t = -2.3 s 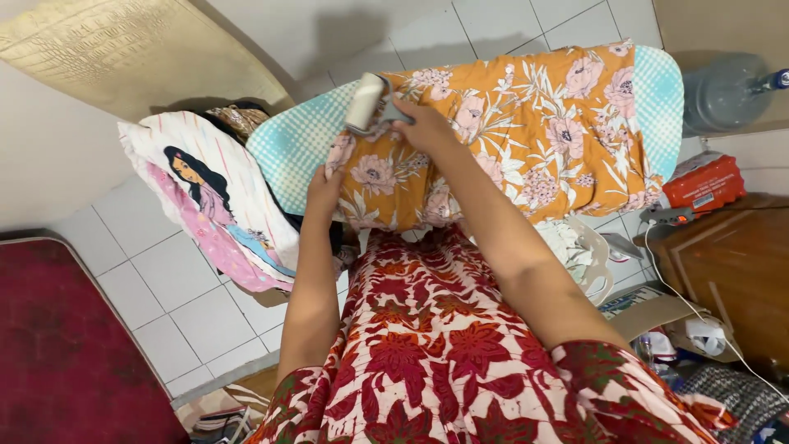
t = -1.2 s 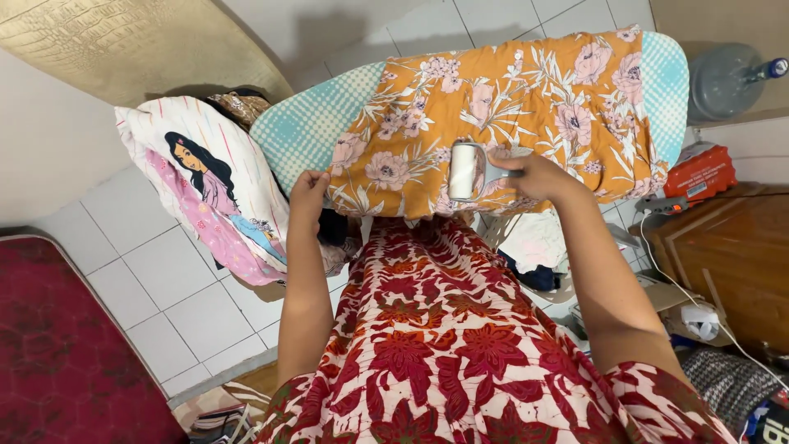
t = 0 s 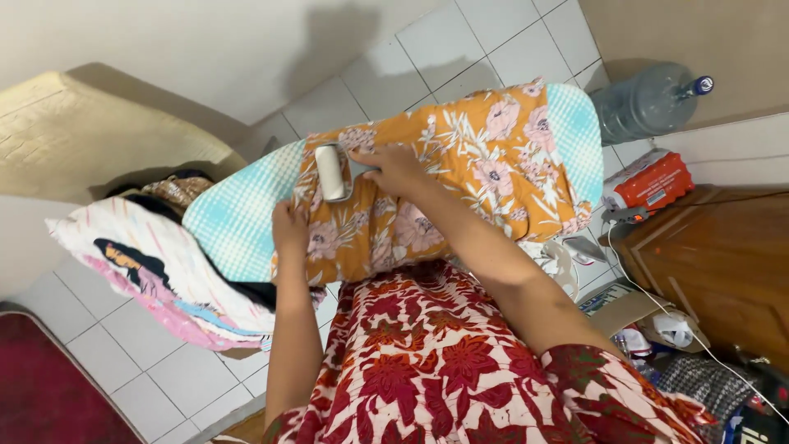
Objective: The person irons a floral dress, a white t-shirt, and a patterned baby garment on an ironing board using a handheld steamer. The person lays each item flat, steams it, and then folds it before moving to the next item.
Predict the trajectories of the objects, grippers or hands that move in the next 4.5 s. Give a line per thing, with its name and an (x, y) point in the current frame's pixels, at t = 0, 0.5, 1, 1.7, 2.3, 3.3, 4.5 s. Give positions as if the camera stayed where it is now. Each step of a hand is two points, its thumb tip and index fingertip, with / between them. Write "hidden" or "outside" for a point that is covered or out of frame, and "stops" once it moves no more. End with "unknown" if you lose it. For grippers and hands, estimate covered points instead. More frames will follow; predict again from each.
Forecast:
lint roller with gray handle: (339, 171) (509, 151) (517, 161) (405, 203) (488, 180) (498, 174) (483, 151)
orange floral dress: (438, 183) (410, 190) (409, 184) (413, 174) (415, 174) (399, 184) (409, 190)
left hand: (301, 207)/(294, 204) (303, 178)/(288, 175) (301, 209)/(302, 217) (332, 254)/(332, 261) (332, 255)/(329, 263) (308, 210)/(317, 212) (300, 210)/(296, 205)
right hand: (369, 177)/(357, 154) (523, 172)/(526, 146) (540, 182)/(539, 158) (430, 211)/(414, 188) (507, 196)/(502, 174) (515, 199)/(521, 178) (493, 172)/(499, 144)

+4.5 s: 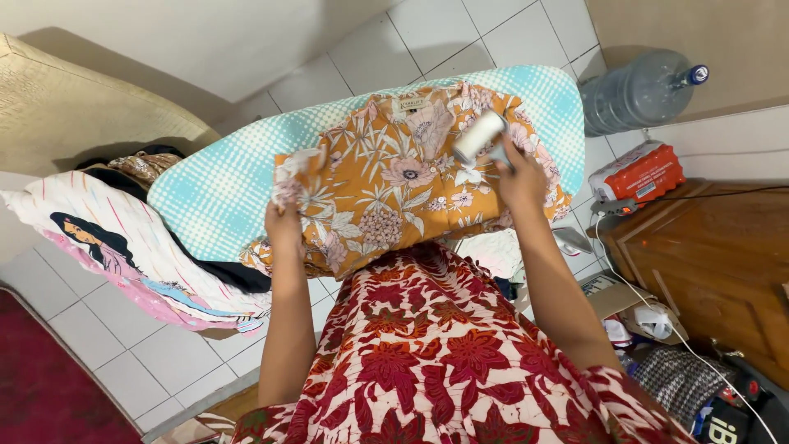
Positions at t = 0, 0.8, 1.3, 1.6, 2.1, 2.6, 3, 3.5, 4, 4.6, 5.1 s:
lint roller with gray handle: (485, 141) (406, 180) (374, 139) (412, 141) (373, 185) (339, 176) (356, 214) (469, 200) (482, 158) (527, 123) (551, 176)
orange floral dress: (407, 179) (421, 170) (426, 169) (424, 173) (430, 168) (439, 165) (441, 162) (424, 179) (381, 185) (390, 184) (391, 179)
left hand: (294, 197)/(290, 192) (301, 209)/(271, 186) (313, 212)/(299, 190) (322, 216)/(296, 186) (327, 206)/(286, 181) (323, 214)/(282, 186) (323, 211)/(288, 182) (313, 217)/(283, 188) (431, 161)/(425, 136) (414, 149)/(404, 151) (447, 126)/(446, 103)
right hand: (494, 163)/(501, 134) (429, 198)/(424, 170) (396, 156)/(393, 129) (428, 162)/(431, 134) (393, 196)/(387, 166) (366, 190)/(357, 164) (386, 221)/(371, 195) (486, 229)/(489, 201) (497, 187)/(505, 157) (534, 154)/(543, 147) (558, 207)/(570, 194)

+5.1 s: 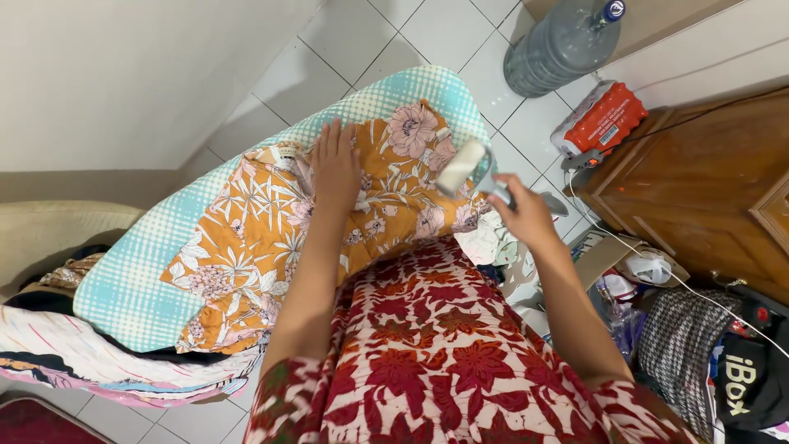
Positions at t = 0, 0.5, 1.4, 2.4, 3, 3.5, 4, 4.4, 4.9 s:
lint roller with gray handle: (470, 171) (393, 116) (377, 143) (437, 130) stops
orange floral dress: (314, 222) (309, 231) (324, 221) (315, 231) (176, 260) outside (164, 391) (136, 330) outside
left hand: (353, 152)/(343, 131) (329, 167)/(320, 165) (329, 168)/(323, 165) (262, 239)/(242, 245) outside outside outside (130, 413)/(122, 397) (207, 392)/(197, 378)
right hand: (489, 198)/(498, 180) (408, 143)/(416, 128) (395, 166)/(400, 143) (401, 191)/(405, 157) (262, 331)/(242, 268) outside outside (75, 329)/(37, 302) (267, 344)/(254, 333)

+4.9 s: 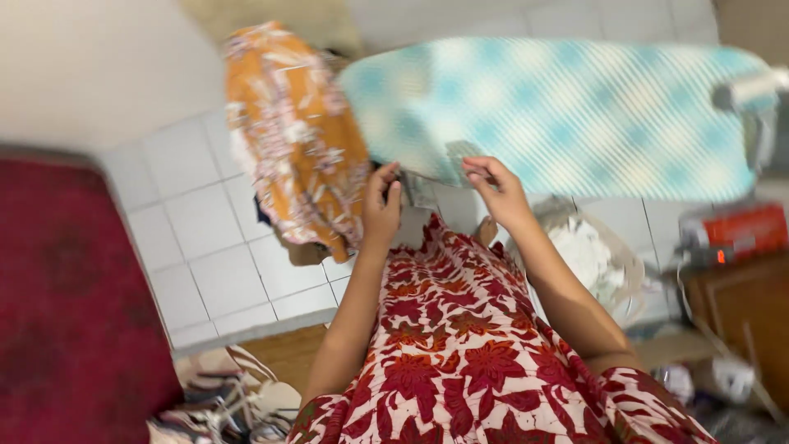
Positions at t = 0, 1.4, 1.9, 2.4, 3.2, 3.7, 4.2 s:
white t-shirt with pink print: (577, 252) (507, 239) (531, 239) (568, 270) (641, 223) (629, 217) (574, 116)
left hand: (396, 184)/(395, 167) (503, 233)/(508, 234) (507, 236)/(511, 236) (550, 242)/(544, 247) (628, 255)/(628, 233) (500, 197)/(511, 186) (486, 79)/(476, 41)
right hand: (469, 177)/(465, 161) (513, 258)/(516, 266) (550, 261)/(550, 258) (647, 321)/(634, 293) outside outside (770, 85)/outside

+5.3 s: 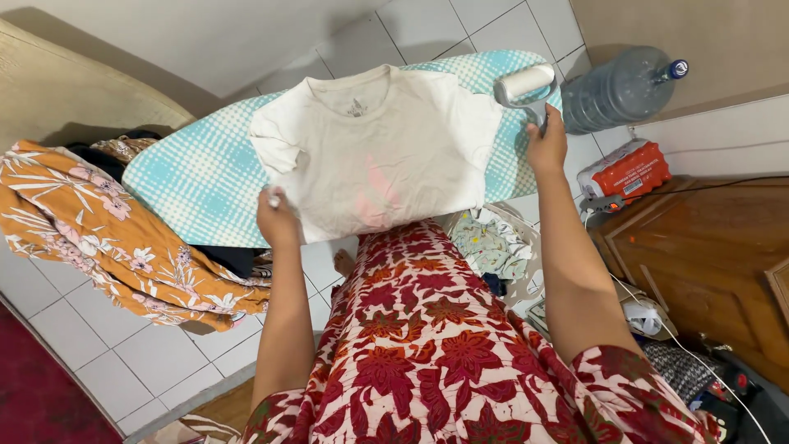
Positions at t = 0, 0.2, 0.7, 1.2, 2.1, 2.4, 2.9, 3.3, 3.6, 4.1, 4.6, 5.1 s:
lint roller with gray handle: (528, 92) (508, 129) (450, 71) (411, 132) (400, 171) (327, 144) (293, 106) (363, 154) (279, 158) (425, 191) (426, 205) (458, 149)
white t-shirt with pink print: (376, 154) (369, 155) (362, 158) (358, 161) (358, 157) (368, 157) (388, 154) (398, 150) (401, 152) (402, 147) (407, 152) (388, 144)
left hand: (277, 192)/(272, 191) (248, 194)/(256, 190) (262, 200)/(262, 196) (252, 203)/(251, 199) (250, 169)/(250, 174) (235, 171)/(231, 171) (289, 194)/(271, 188) (296, 199)/(288, 187) (303, 202)/(289, 189) (297, 191)/(296, 187) (299, 187)/(297, 187) (315, 186)/(309, 195)
right hand: (529, 124)/(549, 100) (516, 166)/(528, 139) (465, 99)/(467, 69) (434, 156)/(435, 133) (429, 187)/(423, 164) (354, 169)/(351, 146) (317, 135)/(318, 112) (389, 176)/(382, 153) (313, 180)/(303, 157) (459, 212)/(448, 188) (454, 221)/(444, 199) (480, 178)/(483, 158)

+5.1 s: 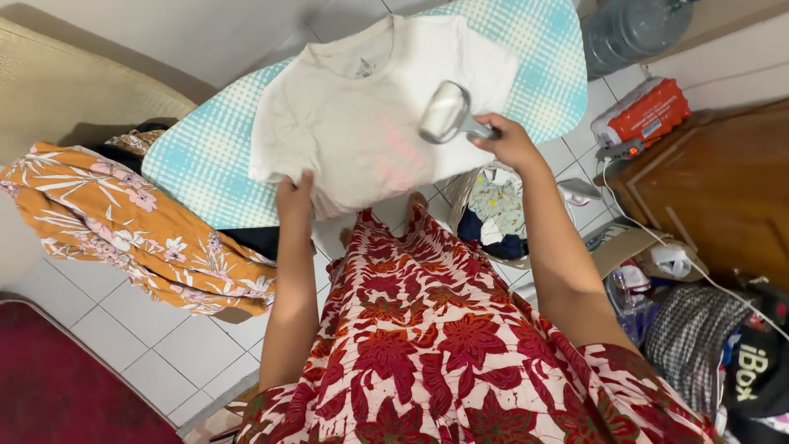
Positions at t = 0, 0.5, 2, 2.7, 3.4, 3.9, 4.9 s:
lint roller with gray handle: (450, 113) (443, 32) (440, 123) (462, 140) (395, 42) (456, 111) (468, 121)
white t-shirt with pink print: (376, 117) (355, 121) (370, 110) (370, 105) (335, 117) (343, 117) (353, 106)
left hand: (305, 170)/(301, 180) (249, 122)/(215, 122) (310, 208)/(304, 208) (299, 200)/(295, 201) (224, 129)/(216, 134) (270, 201)/(249, 194) (291, 202)/(278, 175)
right hand: (478, 143)/(479, 121) (477, 63)/(475, 33) (474, 133)/(460, 114) (492, 153)/(481, 133) (431, 74)/(430, 49) (488, 123)/(477, 102) (498, 139)/(491, 116)

